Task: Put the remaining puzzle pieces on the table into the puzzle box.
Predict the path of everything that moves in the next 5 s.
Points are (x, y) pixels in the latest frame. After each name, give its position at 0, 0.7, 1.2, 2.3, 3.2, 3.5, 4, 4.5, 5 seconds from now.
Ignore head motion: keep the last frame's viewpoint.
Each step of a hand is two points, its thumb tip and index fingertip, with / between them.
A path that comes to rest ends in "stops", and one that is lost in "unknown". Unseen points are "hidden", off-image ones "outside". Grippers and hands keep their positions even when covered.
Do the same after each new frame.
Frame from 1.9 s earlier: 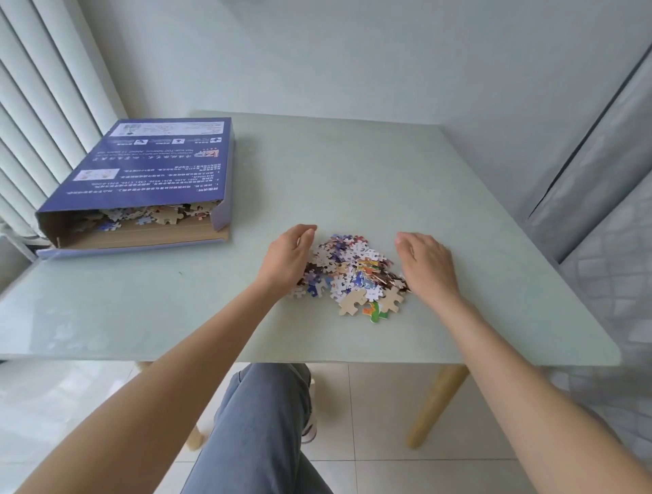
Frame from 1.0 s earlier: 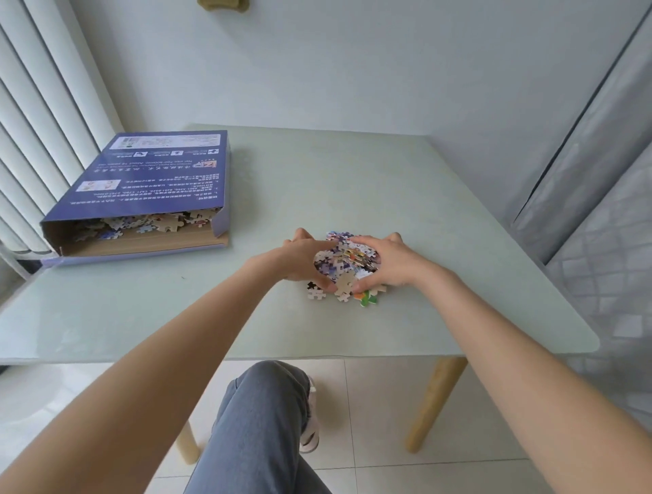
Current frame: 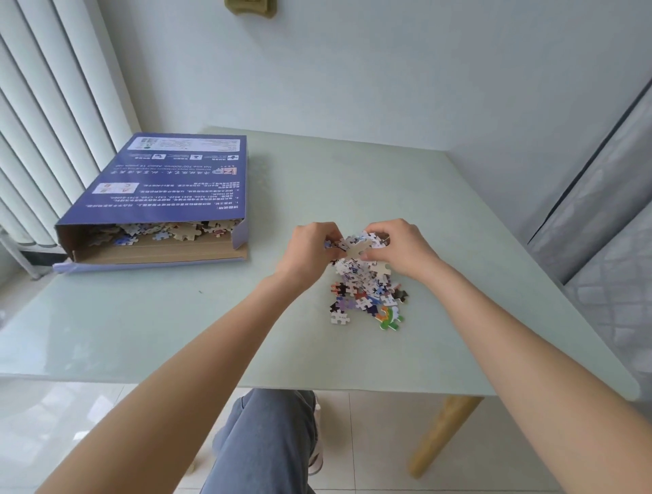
handful of jigsaw pieces: (358, 244) (179, 235) (171, 249) (150, 235) hidden hidden hidden hidden hidden
handful of jigsaw pieces: hidden (348, 268) (348, 268) (348, 268) (348, 268) (348, 268) (357, 273) (351, 262) (270, 216)
left hand: (341, 252)/(339, 244) (167, 238)/(168, 229) (143, 250)/(151, 240) (134, 251)/(151, 246) (215, 241)/(220, 239) (327, 260)/(328, 237) (353, 298)/(350, 249) (348, 278)/(343, 256) (264, 229)/(265, 227)
right hand: (359, 254)/(362, 225) (180, 243)/(182, 228) (183, 254)/(205, 258) (165, 245)/(176, 234) (294, 241)/(284, 237) (353, 250)/(349, 246) (353, 303)/(355, 245) (345, 284)/(343, 256) (273, 230)/(273, 228)

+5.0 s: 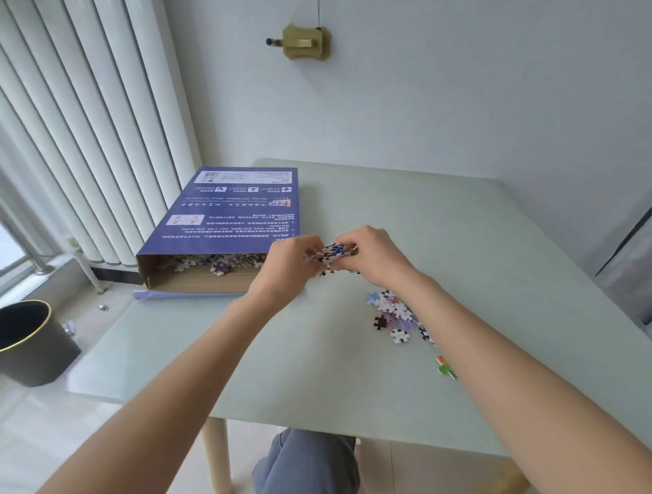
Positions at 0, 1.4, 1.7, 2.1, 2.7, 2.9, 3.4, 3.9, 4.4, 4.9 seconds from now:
handful of jigsaw pieces: (332, 254) (230, 265) (246, 263) (235, 267) hidden hidden hidden hidden hidden hidden
handful of jigsaw pieces: hidden (404, 312) (404, 312) (408, 314) (415, 318) (429, 328) (393, 319) (397, 313) (396, 305) (351, 283)
left hand: (323, 265)/(325, 262) (237, 292)/(244, 288) (240, 268)/(242, 271) (315, 297)/(320, 282) (410, 289)/(404, 267) (416, 302)/(422, 292) (391, 350)/(376, 292) (395, 341)/(392, 293) (390, 313)/(394, 295) (344, 283)/(347, 283)
right hand: (332, 265)/(331, 263) (253, 284)/(271, 293) (246, 285)/(257, 279) (372, 288)/(365, 276) (437, 320)/(442, 300) (423, 353)/(433, 307) (401, 338)/(402, 292) (405, 340)/(389, 287) (402, 318)/(393, 300) (371, 279)/(363, 287)

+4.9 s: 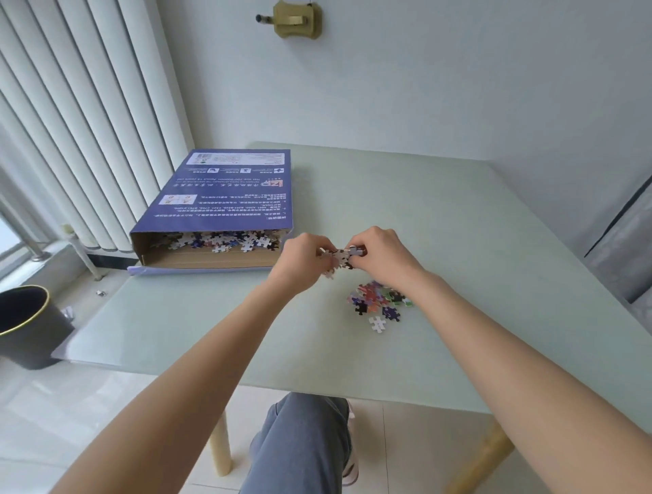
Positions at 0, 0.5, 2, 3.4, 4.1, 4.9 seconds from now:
handful of jigsaw pieces: (341, 257) (243, 246) (240, 244) (240, 244) hidden hidden
left hand: (335, 258)/(338, 258) (238, 243)/(237, 239) (224, 238)/(224, 243) (378, 315)/(365, 279) (378, 310)/(378, 286) (357, 280)/(360, 274)
right hand: (362, 253)/(354, 262) (249, 251)/(259, 248) (269, 247)/(267, 245) (390, 318)/(402, 273) (374, 322)/(374, 285) (374, 296)/(376, 286)

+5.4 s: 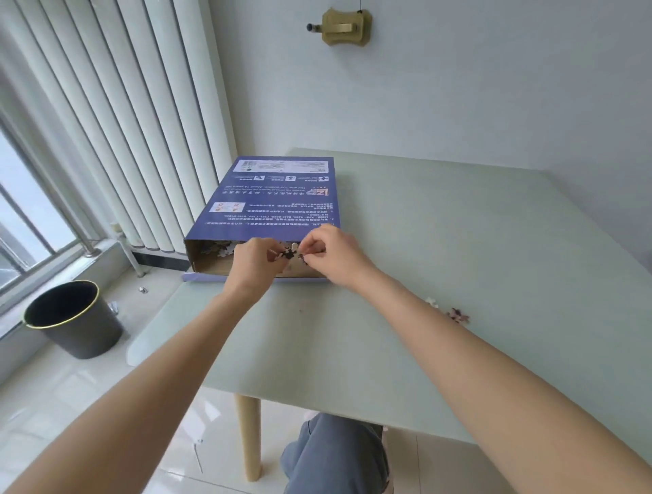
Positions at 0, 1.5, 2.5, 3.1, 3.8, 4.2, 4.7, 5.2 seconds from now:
handful of jigsaw pieces: (451, 314) (430, 333) (365, 274) (308, 262) (296, 269) hidden hidden hidden
blue jigsaw piece: hidden hidden (394, 332) (394, 332) (398, 332) (396, 331) (401, 317) (378, 306)
left hand: (284, 256)/(283, 256) (415, 339)/(417, 311) (358, 275)/(355, 267) (296, 256)/(308, 249) (395, 338)/(395, 322) (399, 333)/(394, 314) (399, 317)/(402, 310) (384, 301)/(405, 303)
right hand: (310, 256)/(303, 253) (423, 348)/(419, 319) (363, 286)/(366, 276) (357, 259)/(341, 249) (433, 348)/(427, 333) (426, 346)/(422, 319) (429, 342)/(425, 327) (430, 347)/(435, 332)

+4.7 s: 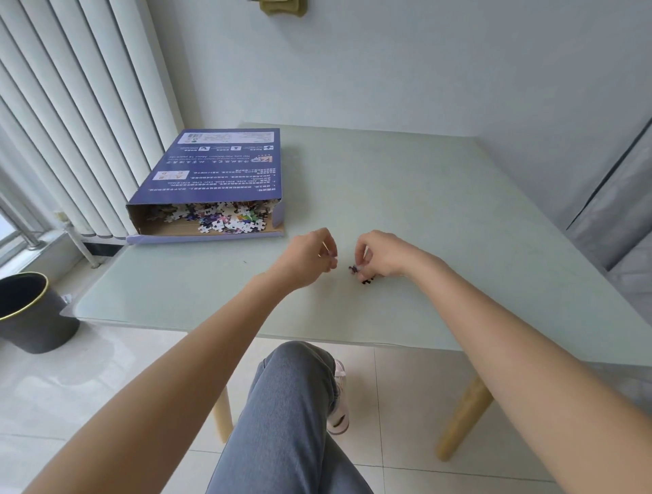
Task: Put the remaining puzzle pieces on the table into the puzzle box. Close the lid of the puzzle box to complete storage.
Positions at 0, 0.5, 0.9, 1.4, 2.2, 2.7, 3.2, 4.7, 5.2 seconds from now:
blue jigsaw piece: (333, 258) (310, 247) (290, 237) (222, 216) hidden hidden hidden hidden hidden
pink and black jigsaw pieces: (359, 274) (364, 275) (344, 272) (234, 218) hidden hidden hidden hidden hidden
purple puzzle box lid flap: (206, 237) (206, 237) (206, 237) (206, 237) (206, 237) (206, 237) (185, 233) (204, 205) (206, 207)
left hand: (332, 258)/(335, 252) (316, 242)/(332, 241) (296, 239)/(297, 235) (211, 219)/(230, 206) (206, 226)/(214, 218) (216, 220)/(229, 212) (152, 227)/(132, 214) (185, 217)/(173, 209) (175, 218)/(178, 213)
right hand: (359, 277)/(356, 265) (359, 281)/(365, 270) (341, 272)/(340, 269) (239, 216)/(239, 218) (221, 225)/(234, 215) (233, 227)/(248, 222) (208, 229)/(226, 227) (262, 206)/(266, 200) (269, 225)/(266, 210)

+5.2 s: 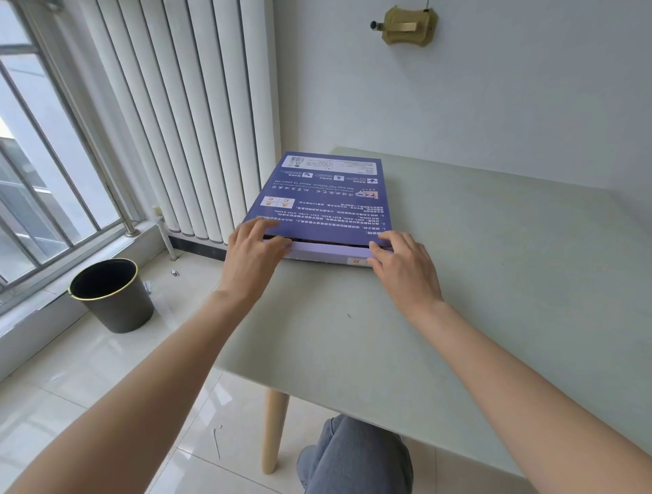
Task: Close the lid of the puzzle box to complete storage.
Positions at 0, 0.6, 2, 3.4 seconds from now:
left hand: (282, 253)/(284, 248) (279, 236)/(270, 237) (289, 236)/(305, 217) (273, 241)/(285, 220)
right hand: (374, 273)/(375, 258) (373, 250)/(377, 240) (355, 254)/(362, 235) (366, 249)/(357, 230)

